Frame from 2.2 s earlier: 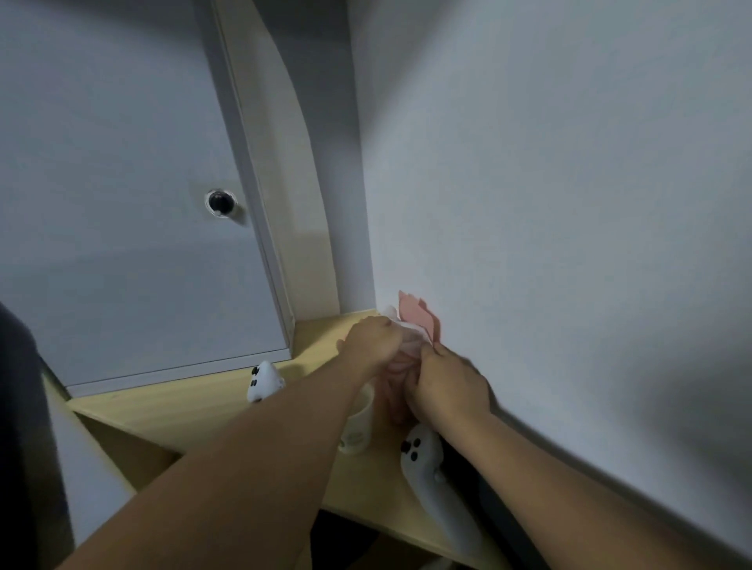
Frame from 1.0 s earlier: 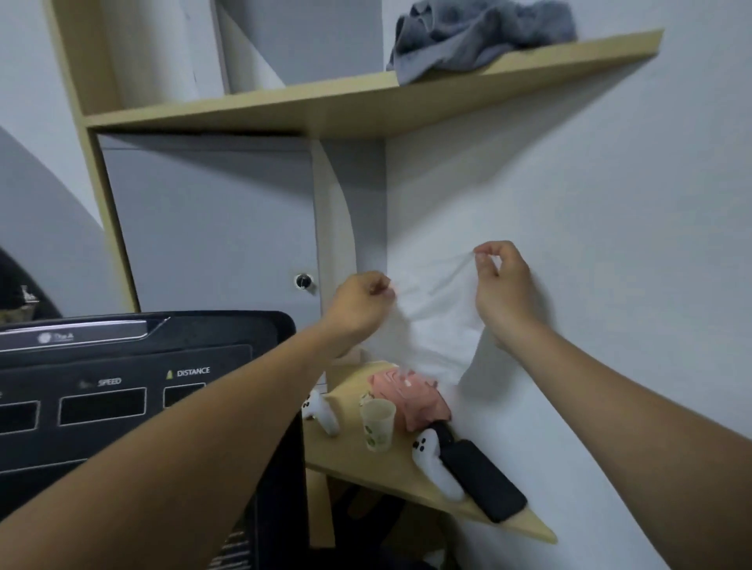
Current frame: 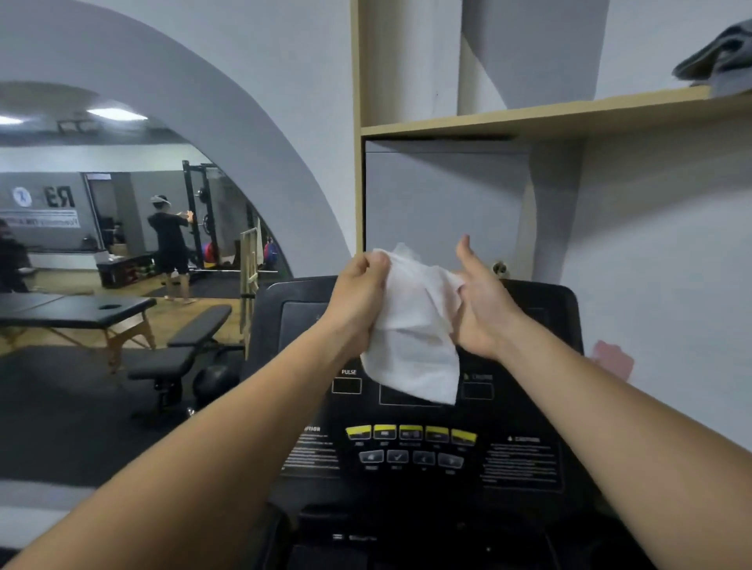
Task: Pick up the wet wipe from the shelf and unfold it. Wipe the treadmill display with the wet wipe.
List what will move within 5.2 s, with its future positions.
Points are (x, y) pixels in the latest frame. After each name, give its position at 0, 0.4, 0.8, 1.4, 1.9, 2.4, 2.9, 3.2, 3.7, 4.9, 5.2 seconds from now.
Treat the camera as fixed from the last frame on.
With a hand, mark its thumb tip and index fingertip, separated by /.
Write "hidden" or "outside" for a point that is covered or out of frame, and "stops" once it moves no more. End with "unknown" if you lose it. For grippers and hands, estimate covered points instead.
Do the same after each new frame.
white wet wipe: (409, 306) (415, 295) (490, 309) (583, 342) (638, 346) (628, 377) (660, 374) (679, 352) (434, 343) (345, 319) (322, 305)
white wet wipe: (417, 367) (440, 382) (573, 391) (623, 347) (676, 350) (594, 370) hidden hidden hidden hidden hidden
left hand: (386, 256)/(396, 269) (374, 267)/(387, 274) (465, 271)/(476, 283) (604, 334)/(592, 307) (635, 327)/(650, 328) (615, 367)/(628, 357) (648, 361)/(658, 354) (686, 324)/(664, 315) (388, 300)/(383, 315) (321, 321)/(320, 292) (303, 318)/(288, 283)
right hand: (450, 243)/(409, 277) (430, 322)/(436, 334) (558, 322)/(545, 321) (618, 313)/(613, 317) (673, 333)/(675, 325) (601, 373)/(591, 367) (632, 333)/(613, 350) (689, 324)/(660, 320) (471, 294)/(477, 305) (337, 335)/(333, 299) (309, 322)/(305, 282)

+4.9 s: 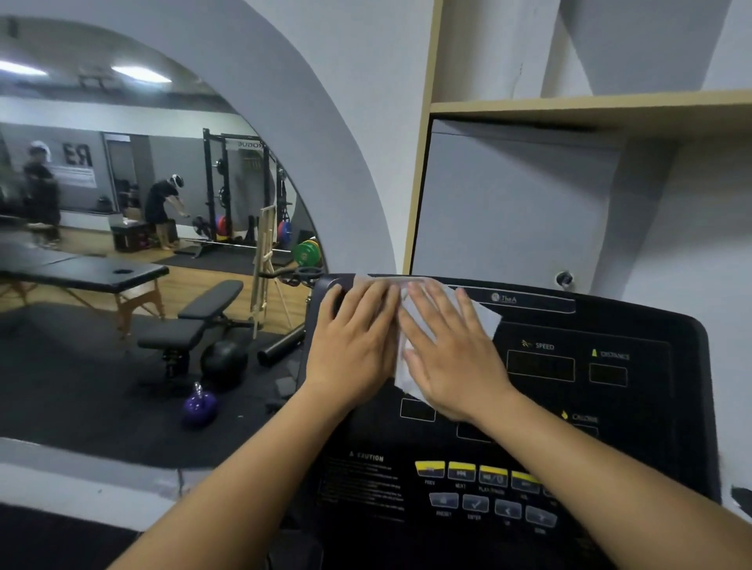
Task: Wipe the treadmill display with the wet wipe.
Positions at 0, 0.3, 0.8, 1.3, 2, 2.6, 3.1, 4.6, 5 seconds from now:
white wet wipe: (417, 329) (391, 309) (380, 400) (394, 312) (374, 369) (376, 345) (378, 374) (368, 444) (388, 309)
left hand: (389, 329)/(389, 293) (369, 323)/(352, 279) (353, 431)/(334, 373) (381, 323)/(377, 272) (356, 394)/(340, 337) (359, 369)/(347, 310) (364, 406)/(351, 346) (354, 482)/(346, 414) (373, 313)/(360, 262)
right hand: (408, 348)/(403, 303) (377, 329)/(374, 280) (375, 447)/(359, 386) (379, 342)/(373, 289) (362, 410)/(360, 347) (365, 386)/(365, 327) (371, 423)/(370, 361) (376, 493)/(360, 428) (378, 334)/(375, 276)

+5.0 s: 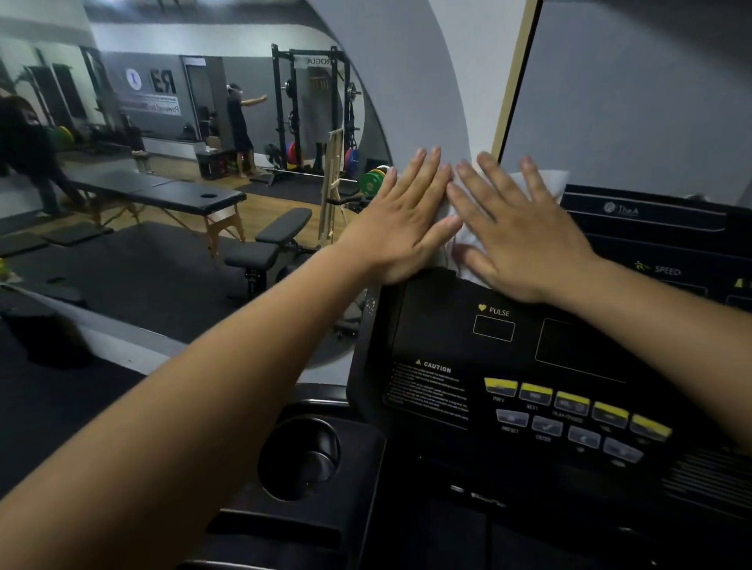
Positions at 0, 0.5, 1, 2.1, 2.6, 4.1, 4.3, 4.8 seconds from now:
white wet wipe: (470, 217) (445, 297) (457, 305) (460, 280) (427, 292) (446, 236) (432, 262) (432, 213)
left hand: (454, 219)/(441, 163) (407, 298)/(402, 285) (441, 282)/(432, 280) (410, 225)/(403, 241) (413, 262)/(412, 257) (439, 383)/(421, 318) (430, 374)/(406, 311) (419, 373)/(395, 315)
right hand: (456, 244)/(457, 181) (444, 335)/(423, 279) (493, 331)/(499, 319) (524, 225)/(515, 216) (459, 281)/(439, 271) (440, 257)/(417, 220) (408, 311)/(391, 258) (408, 250)/(403, 191)

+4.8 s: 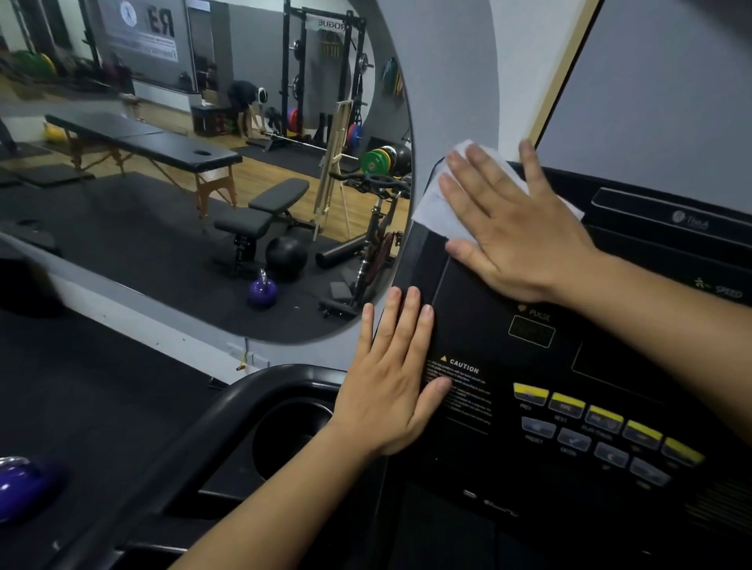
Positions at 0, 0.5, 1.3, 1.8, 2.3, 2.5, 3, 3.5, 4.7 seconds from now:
white wet wipe: (482, 197) (439, 375) (488, 352) (522, 260) (474, 208) (445, 223) (494, 203) (450, 409) (526, 393)
left hand: (444, 369)/(423, 305) (388, 364)/(388, 305) (453, 359)/(443, 296) (443, 346)/(427, 286) (393, 325)/(391, 273) (379, 329)/(380, 276) (414, 336)/(415, 283) (432, 340)/(429, 292) (507, 308)/(532, 264)
right hand: (449, 235)/(450, 168) (383, 447)/(373, 384) (443, 403)/(426, 356) (463, 319)/(464, 260) (457, 271)/(449, 213) (424, 301)/(429, 225) (478, 269)/(477, 203) (460, 482)/(443, 405) (542, 448)/(516, 386)

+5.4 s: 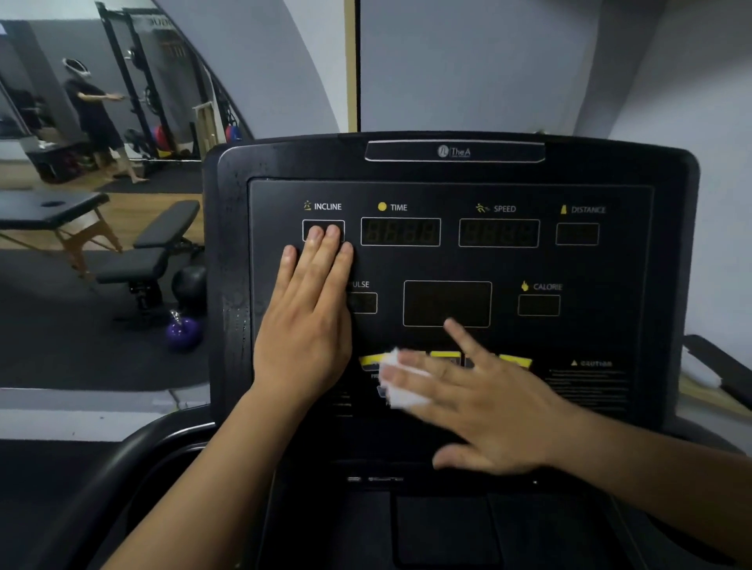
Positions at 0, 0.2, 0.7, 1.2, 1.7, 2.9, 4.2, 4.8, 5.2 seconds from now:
white wet wipe: (407, 378) (416, 395) (468, 198) (462, 226) (470, 350) (557, 275) (595, 390) (672, 200) (641, 358)
left hand: (331, 289)/(337, 239) (329, 288)/(335, 237) (331, 289)/(337, 240) (330, 287)/(336, 240) (332, 289)/(340, 243) (537, 358)/(546, 330) (575, 456)/(564, 383) (679, 285)/(650, 198) (633, 423)/(619, 344)
right hand: (428, 446)/(400, 383) (446, 444)/(407, 397) (470, 253)/(453, 202) (503, 266)/(477, 243) (502, 375)/(486, 376) (589, 282)/(574, 275) (639, 433)/(602, 389) (659, 236)/(669, 183) (647, 396)/(645, 351)

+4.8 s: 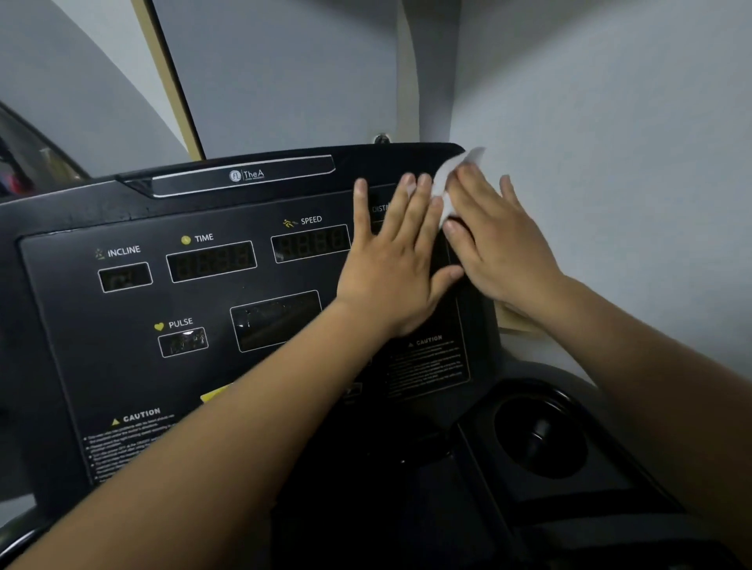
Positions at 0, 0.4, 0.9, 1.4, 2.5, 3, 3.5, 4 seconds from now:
white wet wipe: (447, 188) (462, 325) (474, 336) (453, 177) (471, 386) (391, 153) (407, 348) (379, 295)
left hand: (462, 260)/(432, 189) (457, 386)/(443, 318) (478, 416)/(456, 344) (468, 238)/(444, 173) (481, 476)/(450, 403) (412, 203)/(367, 160) (415, 435)/(393, 369) (390, 367)/(367, 307)
right hand: (448, 219)/(448, 173) (474, 357)/(471, 318) (473, 368)/(474, 326) (457, 194)/(455, 155) (484, 407)/(477, 368) (420, 190)/(410, 136) (440, 390)/(429, 348) (405, 344)/(400, 301)

